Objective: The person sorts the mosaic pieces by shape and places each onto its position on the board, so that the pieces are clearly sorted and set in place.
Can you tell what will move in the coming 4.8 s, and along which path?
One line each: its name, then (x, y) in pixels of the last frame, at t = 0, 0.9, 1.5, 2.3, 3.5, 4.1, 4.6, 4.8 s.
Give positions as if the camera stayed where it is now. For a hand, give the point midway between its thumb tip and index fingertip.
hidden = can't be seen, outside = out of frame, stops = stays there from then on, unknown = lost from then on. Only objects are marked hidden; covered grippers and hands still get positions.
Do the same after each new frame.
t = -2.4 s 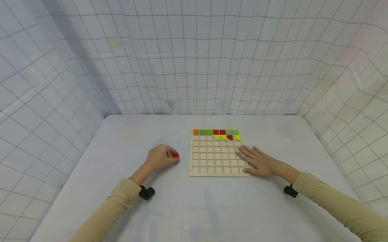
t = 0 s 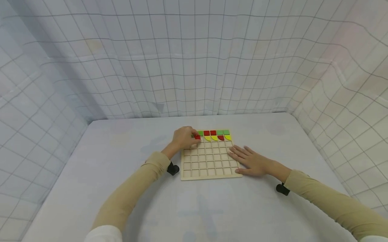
left hand: (194, 139) (197, 138) (195, 139) (195, 139) (172, 143) (160, 152) (151, 158) (151, 161)

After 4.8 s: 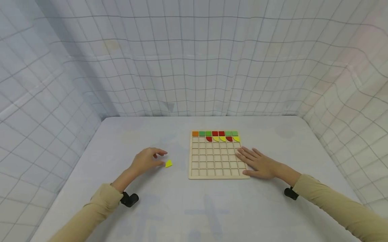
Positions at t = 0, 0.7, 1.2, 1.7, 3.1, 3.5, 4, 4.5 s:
yellow quarter-circle mosaic piece: (169, 164) (169, 164) (170, 163) (171, 163) (177, 158) (184, 153) (191, 147) (195, 142)
left hand: (160, 158) (159, 164) (164, 164) (165, 164) (172, 159) (179, 154) (186, 147) (189, 142)

